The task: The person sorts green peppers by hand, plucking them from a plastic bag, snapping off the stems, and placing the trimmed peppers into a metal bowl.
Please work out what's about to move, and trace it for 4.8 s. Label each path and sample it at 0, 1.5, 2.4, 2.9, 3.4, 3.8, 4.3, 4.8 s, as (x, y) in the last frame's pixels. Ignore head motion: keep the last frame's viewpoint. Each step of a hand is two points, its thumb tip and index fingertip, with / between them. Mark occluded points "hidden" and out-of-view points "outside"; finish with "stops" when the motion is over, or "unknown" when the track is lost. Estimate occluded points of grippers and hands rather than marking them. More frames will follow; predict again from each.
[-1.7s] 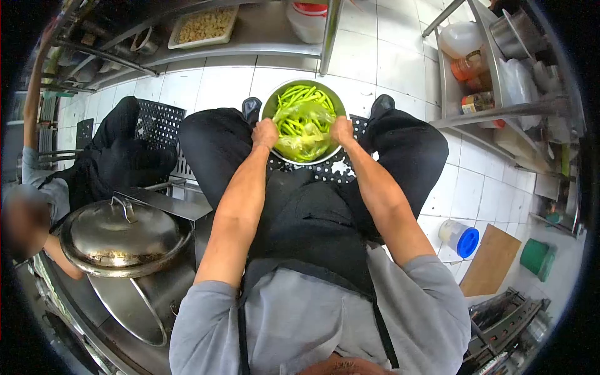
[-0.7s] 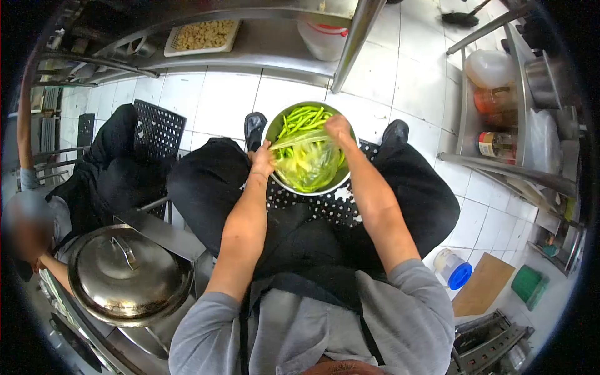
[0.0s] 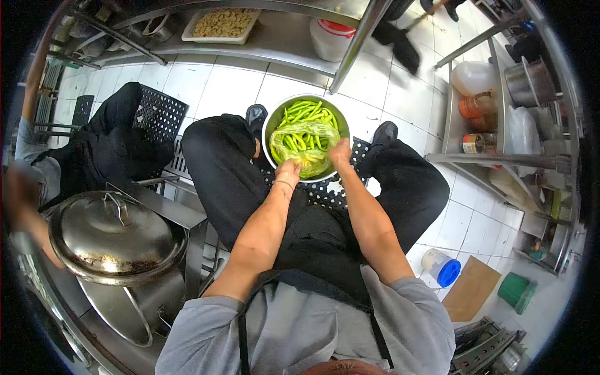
single green pepper: hidden hidden (335, 80) (327, 54) hidden hidden hidden hidden
handful of green peppers: hidden hidden hidden hidden hidden hidden (296, 97) (306, 86)
left hand: (290, 159)/(292, 156) (321, 138)/(311, 133) (333, 83)/(344, 71) (331, 54)/(335, 49) (307, 130)/(306, 129) (301, 134)/(302, 130) (304, 99)/(295, 100) (304, 81)/(306, 80)
right hand: (332, 147)/(339, 142) (338, 113)/(323, 107) (368, 76)/(362, 67) (389, 57)/(384, 53) (384, 65)/(382, 51) (385, 64)/(381, 56) (361, 75)/(355, 71) (337, 104)/(329, 89)

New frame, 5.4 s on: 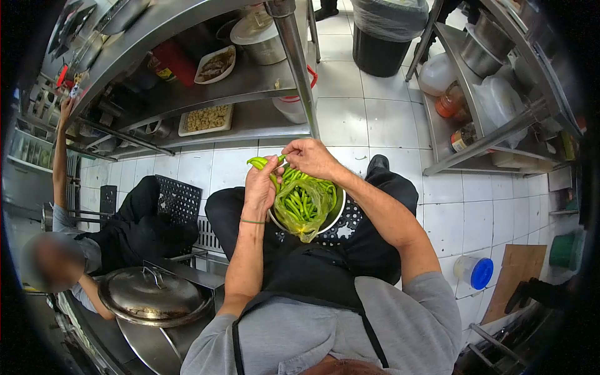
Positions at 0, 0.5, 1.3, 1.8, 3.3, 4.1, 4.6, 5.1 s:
handful of green peppers: (264, 166) (264, 159) (274, 179) hidden hidden hidden hidden hidden
handful of green peppers: hidden hidden hidden hidden (302, 212) (293, 194) (262, 183) (278, 180)
small bunch of pepper stems: hidden hidden (328, 115) (339, 120) (353, 119) hidden hidden hidden
left hand: (274, 157)/(274, 158) (276, 157)/(271, 151) (273, 173)/(279, 167) (303, 204)/(294, 203) (301, 197)/(304, 199) (302, 201)/(297, 204) (262, 171)/(264, 174) (271, 160)/(276, 165)
right hand: (290, 157)/(288, 154) (286, 154)/(287, 153) (332, 113)/(323, 106) (332, 109)/(328, 106) (346, 105)/(343, 102) (326, 120)/(322, 118) (280, 180)/(286, 176) (283, 171)/(283, 171)

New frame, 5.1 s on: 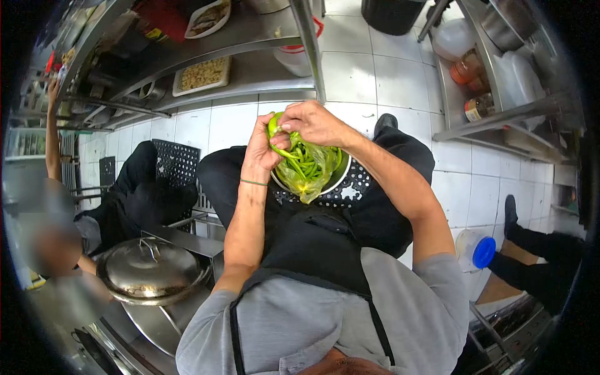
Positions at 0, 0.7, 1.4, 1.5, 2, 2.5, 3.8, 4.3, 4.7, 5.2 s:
single green pepper: hidden hidden hidden hidden hidden (283, 133) (231, 110) (246, 119) (252, 151) (270, 160)
small bunch of pepper stems: hidden (332, 53) (342, 66) (341, 65) (341, 76) hidden hidden hidden hidden hidden
left hand: (270, 115)/(276, 120) (302, 123)/(305, 114) (307, 168)/(308, 166) (317, 174)/(318, 171) (309, 164)/(305, 165) (279, 131)/(278, 138) (230, 113)/(242, 112) (249, 123)/(249, 123) (256, 153)/(254, 146) (272, 164)/(270, 156)
right hand: (284, 127)/(285, 126) (336, 53)/(329, 56) (343, 49)/(337, 56) (341, 50)/(336, 56) (330, 59)/(330, 68) (283, 145)/(287, 135) (328, 109)/(324, 110) (335, 127)/(333, 131) (359, 148)/(358, 149) (351, 181)/(349, 178)

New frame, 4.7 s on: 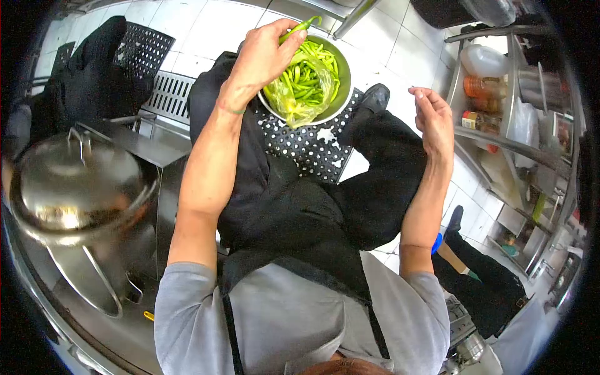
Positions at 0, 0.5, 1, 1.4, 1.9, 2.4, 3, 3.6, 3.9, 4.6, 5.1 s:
single green pepper: (294, 31) (303, 54) (332, 110) (337, 132) (331, 139) hidden hidden hidden hidden hidden hidden
handful of green peppers: hidden hidden hidden hidden hidden hidden hidden hidden (294, 64) (340, 119) (340, 118)
small bunch of pepper stems: hidden hidden hidden hidden hidden (400, 142) (418, 125) (416, 122) (416, 122) hidden hidden
left hand: (304, 34)/(298, 27) (307, 59)/(301, 50) (331, 117)/(323, 111) (336, 137)/(330, 135) (338, 144)/(328, 142) (367, 106)/(353, 108) (291, 107)/(288, 104) (305, 91)/(299, 85) (301, 69)/(295, 65) (361, 102)/(361, 107) (362, 108)/(357, 112)
right hand: (418, 91)/(411, 92) (381, 120)/(376, 116) (362, 134)/(357, 130) (349, 140)/(343, 136) (349, 141)/(344, 145) (406, 139)/(401, 143) (428, 117)/(421, 121) (423, 110)/(418, 118) (424, 109)/(418, 117) (371, 105)/(364, 106) (369, 105)/(363, 111)

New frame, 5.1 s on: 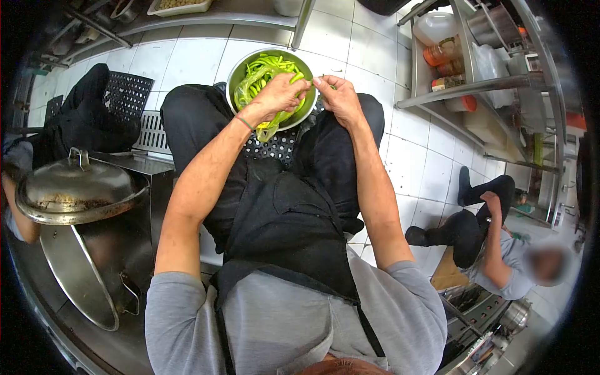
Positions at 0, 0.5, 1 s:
small bunch of pepper stems: hidden (331, 78) (348, 83)
left hand: (310, 83)/(308, 90) (310, 75)/(310, 84) (260, 89)/(256, 90)
right hand: (316, 79)/(314, 87) (337, 73)/(335, 79) (349, 69)/(346, 76)

